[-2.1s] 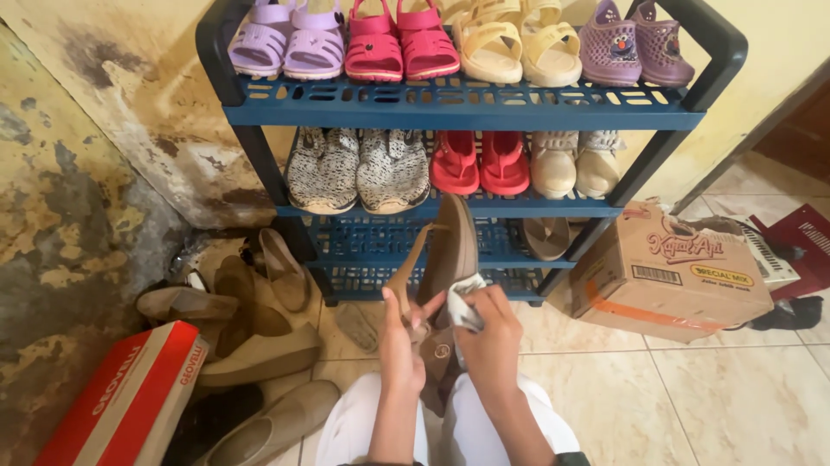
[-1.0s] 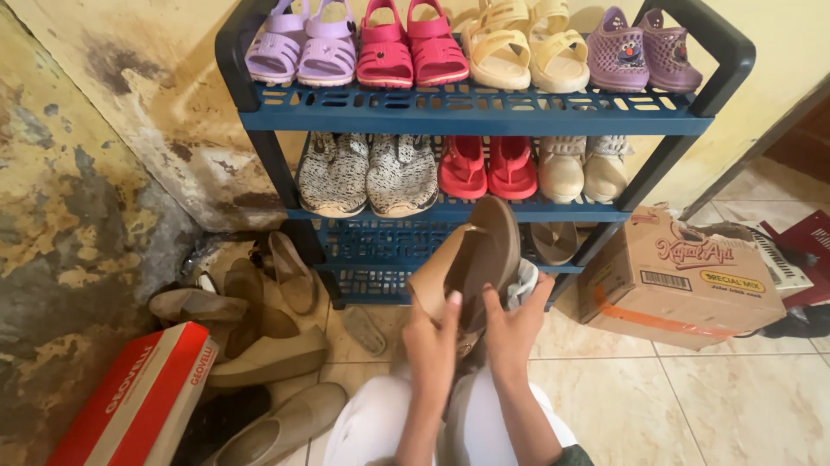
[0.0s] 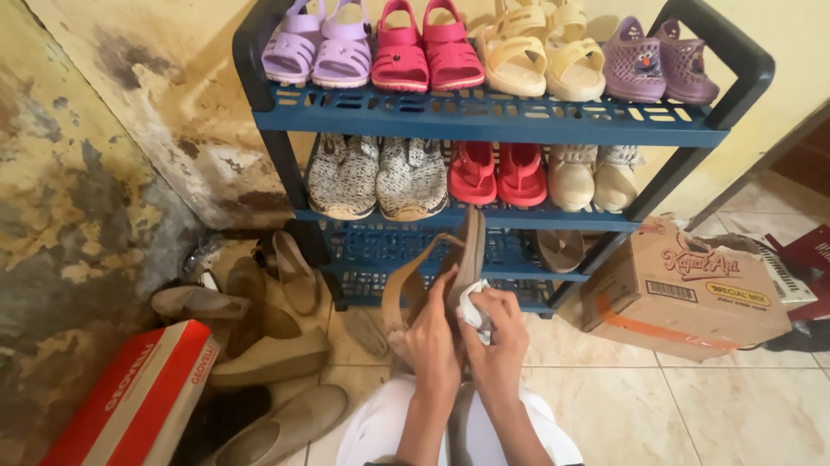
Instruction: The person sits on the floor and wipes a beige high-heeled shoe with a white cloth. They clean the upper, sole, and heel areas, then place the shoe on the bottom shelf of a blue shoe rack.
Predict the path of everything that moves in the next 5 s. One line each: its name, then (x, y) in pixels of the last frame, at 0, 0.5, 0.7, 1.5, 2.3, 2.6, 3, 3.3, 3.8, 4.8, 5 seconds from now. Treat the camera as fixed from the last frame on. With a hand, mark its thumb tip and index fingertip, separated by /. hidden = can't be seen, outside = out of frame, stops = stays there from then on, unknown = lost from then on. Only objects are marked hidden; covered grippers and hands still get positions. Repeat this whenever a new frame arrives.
beige and brown sandal: (444, 282) (455, 290) (459, 292) (460, 290) (452, 291) (451, 298) (465, 295) (464, 295) (448, 289) stops
white cloth: (473, 308) (494, 278) (501, 274) (504, 261) (469, 296) (489, 273) (527, 253) (511, 272) (467, 303) (496, 314) (477, 313)
left hand: (463, 312)/(448, 269) (485, 323)/(465, 282) (487, 324)/(469, 282) (483, 330)/(465, 286) (473, 314)/(450, 285) (481, 321)/(462, 291) (482, 326)/(467, 297) (477, 322)/(461, 288) (458, 320)/(443, 287) (472, 321)/(459, 295) (465, 319)/(454, 297)
right hand: (464, 315)/(473, 299) (497, 292)/(495, 268) (500, 281)/(500, 260) (498, 268)/(500, 247) (467, 305)/(465, 279) (484, 275)/(486, 257) (525, 254)/(514, 239) (511, 272)/(496, 253) (457, 319)/(454, 291) (480, 295)/(487, 287) (466, 323)/(467, 309)

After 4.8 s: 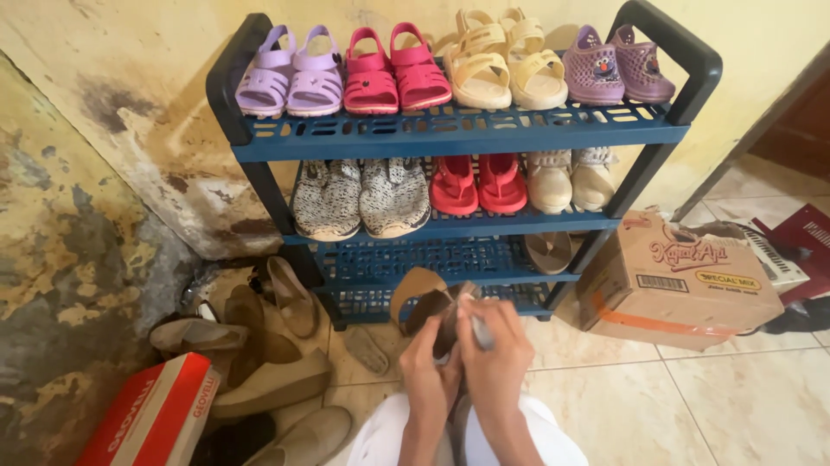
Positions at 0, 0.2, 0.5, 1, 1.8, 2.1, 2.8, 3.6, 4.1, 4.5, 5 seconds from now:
beige and brown sandal: (433, 308) (432, 305) (432, 313) (434, 307) (442, 310) (450, 314) (441, 298) (443, 304) (437, 298) (456, 305) (449, 300)
white cloth: (479, 330) (461, 331) (479, 321) (487, 329) (493, 306) (493, 306) (468, 332) (481, 317) (469, 327) (496, 311) (471, 344)
left hand: (460, 338)/(445, 314) (452, 337)/(440, 315) (463, 343)/(448, 316) (464, 352)/(450, 317) (456, 347)/(448, 333) (468, 348)/(445, 327) (451, 334)/(440, 308) (456, 347)/(442, 322) (452, 345)/(436, 318) (470, 346)/(456, 321) (463, 353)/(451, 320)
right hand: (463, 313)/(468, 304) (451, 341)/(451, 327) (467, 312)/(466, 302) (472, 318)/(469, 307) (478, 298)/(471, 295) (478, 298)/(474, 295) (454, 323)/(448, 308) (469, 309)/(471, 304) (462, 321)/(457, 313) (492, 306)/(487, 301) (469, 343)/(461, 333)

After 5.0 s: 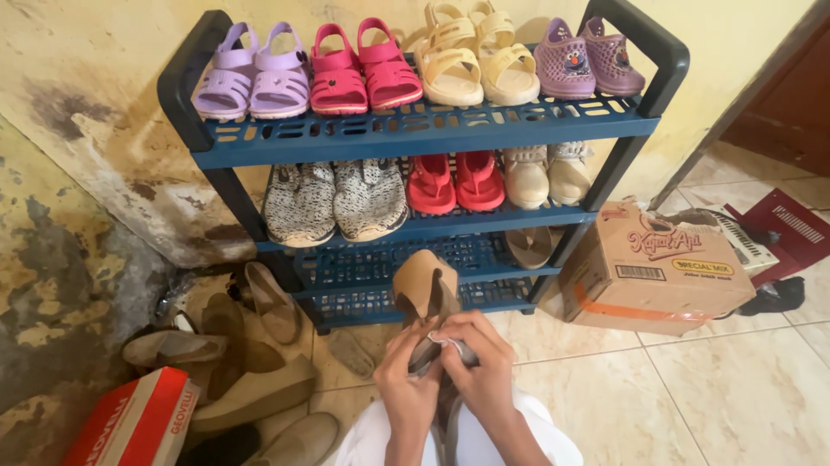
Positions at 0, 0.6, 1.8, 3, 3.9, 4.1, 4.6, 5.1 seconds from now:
beige and brown sandal: (428, 300) (438, 307) (428, 308) (437, 309) (437, 307) (441, 310) (437, 322) (426, 323)
white cloth: (451, 344) (486, 323) (476, 327) (479, 327) (454, 359) (464, 340) (478, 325) (455, 337)
left hand: (445, 353)/(431, 321) (443, 355)/(426, 334) (444, 355)/(427, 331) (449, 358)/(433, 334) (441, 362)/(426, 342) (442, 369)/(430, 343) (430, 364)/(417, 344) (419, 351)/(405, 337)
right hand: (449, 344)/(441, 334) (472, 311)/(468, 309) (467, 321)/(463, 313) (470, 321)/(465, 317) (444, 349)/(438, 344) (454, 331)/(448, 327) (466, 316)/(452, 305) (434, 357)/(420, 313)

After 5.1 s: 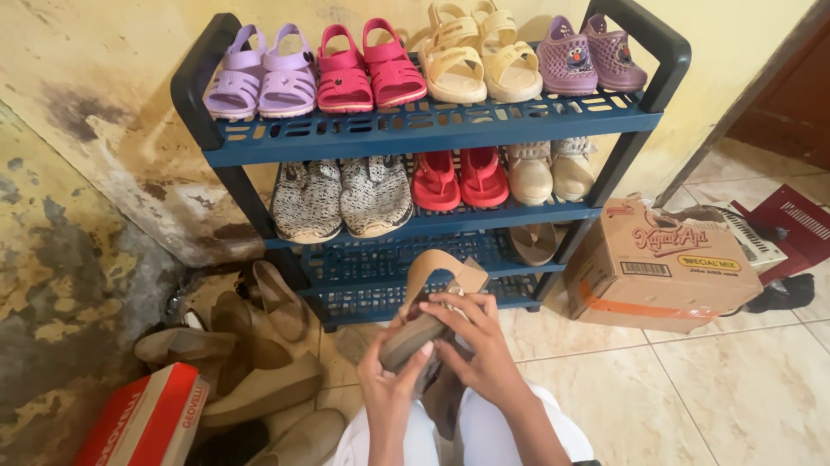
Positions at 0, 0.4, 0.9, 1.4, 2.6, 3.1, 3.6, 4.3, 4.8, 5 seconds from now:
beige and brown sandal: (431, 318) (423, 318) (445, 317) (432, 315) (433, 293) (441, 303) (444, 297) (444, 311) (433, 297) (434, 298)
white cloth: (459, 331) (453, 321) (449, 323) (436, 332) (421, 341) (465, 311) (431, 344) (480, 308) (448, 340) (451, 332)
left hand: (424, 347)/(411, 333) (428, 335)/(385, 308) (440, 347)/(416, 321) (427, 364)/(408, 331) (425, 348)/(408, 341) (440, 359)/(420, 344) (433, 354)/(416, 345) (439, 362)/(418, 353) (422, 358)/(402, 349) (423, 358)/(402, 351)
right hand: (439, 352)/(425, 308) (437, 341)/(426, 304) (445, 349)/(426, 318) (443, 356)/(424, 328) (433, 349)/(427, 341) (466, 309)/(460, 301) (438, 346)/(435, 336) (475, 301)/(473, 289) (438, 339)/(435, 330) (444, 328)/(440, 318)

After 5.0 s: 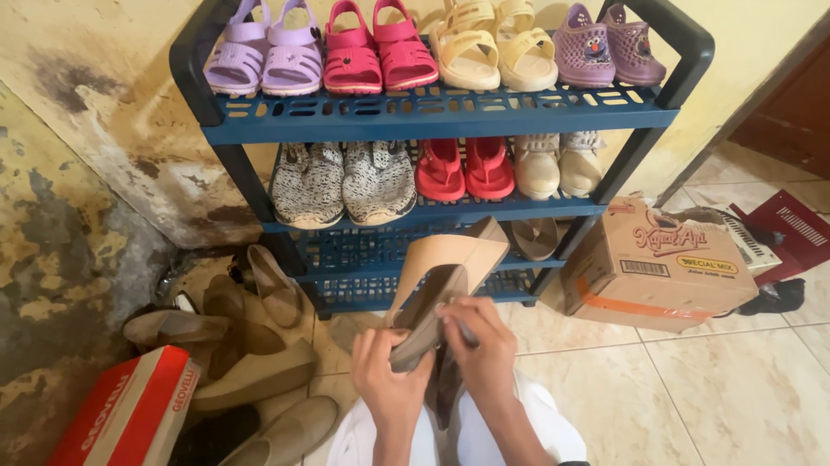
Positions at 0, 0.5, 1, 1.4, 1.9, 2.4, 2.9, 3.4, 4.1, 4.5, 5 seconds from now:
white cloth: (456, 324) (480, 309) (459, 321) (466, 319) (460, 319) (447, 316) (448, 342) (447, 330) (447, 340) (447, 318) (497, 303)
left hand: (427, 349)/(405, 342) (430, 349)/(406, 347) (427, 352)/(406, 342) (429, 354)/(406, 345) (430, 354)/(411, 332) (430, 341)/(423, 316) (426, 342)/(420, 312) (427, 341)/(420, 311) (422, 337)/(415, 311) (436, 337)/(422, 302) (453, 346)/(435, 306)
right hand: (449, 320)/(446, 309) (469, 302)/(466, 290) (448, 313)/(445, 303) (469, 310)/(448, 282) (461, 339)/(449, 298) (460, 341)/(439, 306) (447, 354)/(428, 307) (446, 335)/(443, 315) (446, 348)/(435, 336) (449, 332)/(437, 320) (489, 295)/(490, 281)

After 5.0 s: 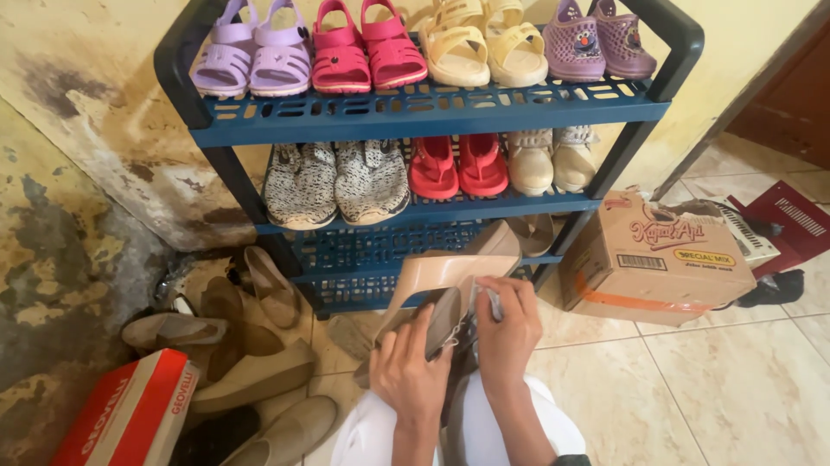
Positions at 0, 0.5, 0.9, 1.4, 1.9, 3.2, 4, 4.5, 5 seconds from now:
white cloth: (490, 302) (501, 291) (495, 312) (509, 295) (481, 313) (449, 318) (482, 313) (509, 293) (496, 308)
left hand: (448, 346)/(429, 306) (444, 333)/(425, 311) (440, 329)/(415, 308) (441, 331)/(418, 312) (433, 331)/(408, 312) (427, 337)/(404, 313) (431, 341)/(411, 314) (433, 339)/(413, 317) (436, 336)/(413, 314)
right hand: (482, 294)/(483, 280) (487, 281)/(499, 272) (479, 289)/(486, 287) (499, 275)/(502, 271) (468, 293)/(475, 294) (442, 323)/(439, 310) (465, 301)/(470, 296) (497, 278)/(503, 279) (482, 292)/(488, 293)

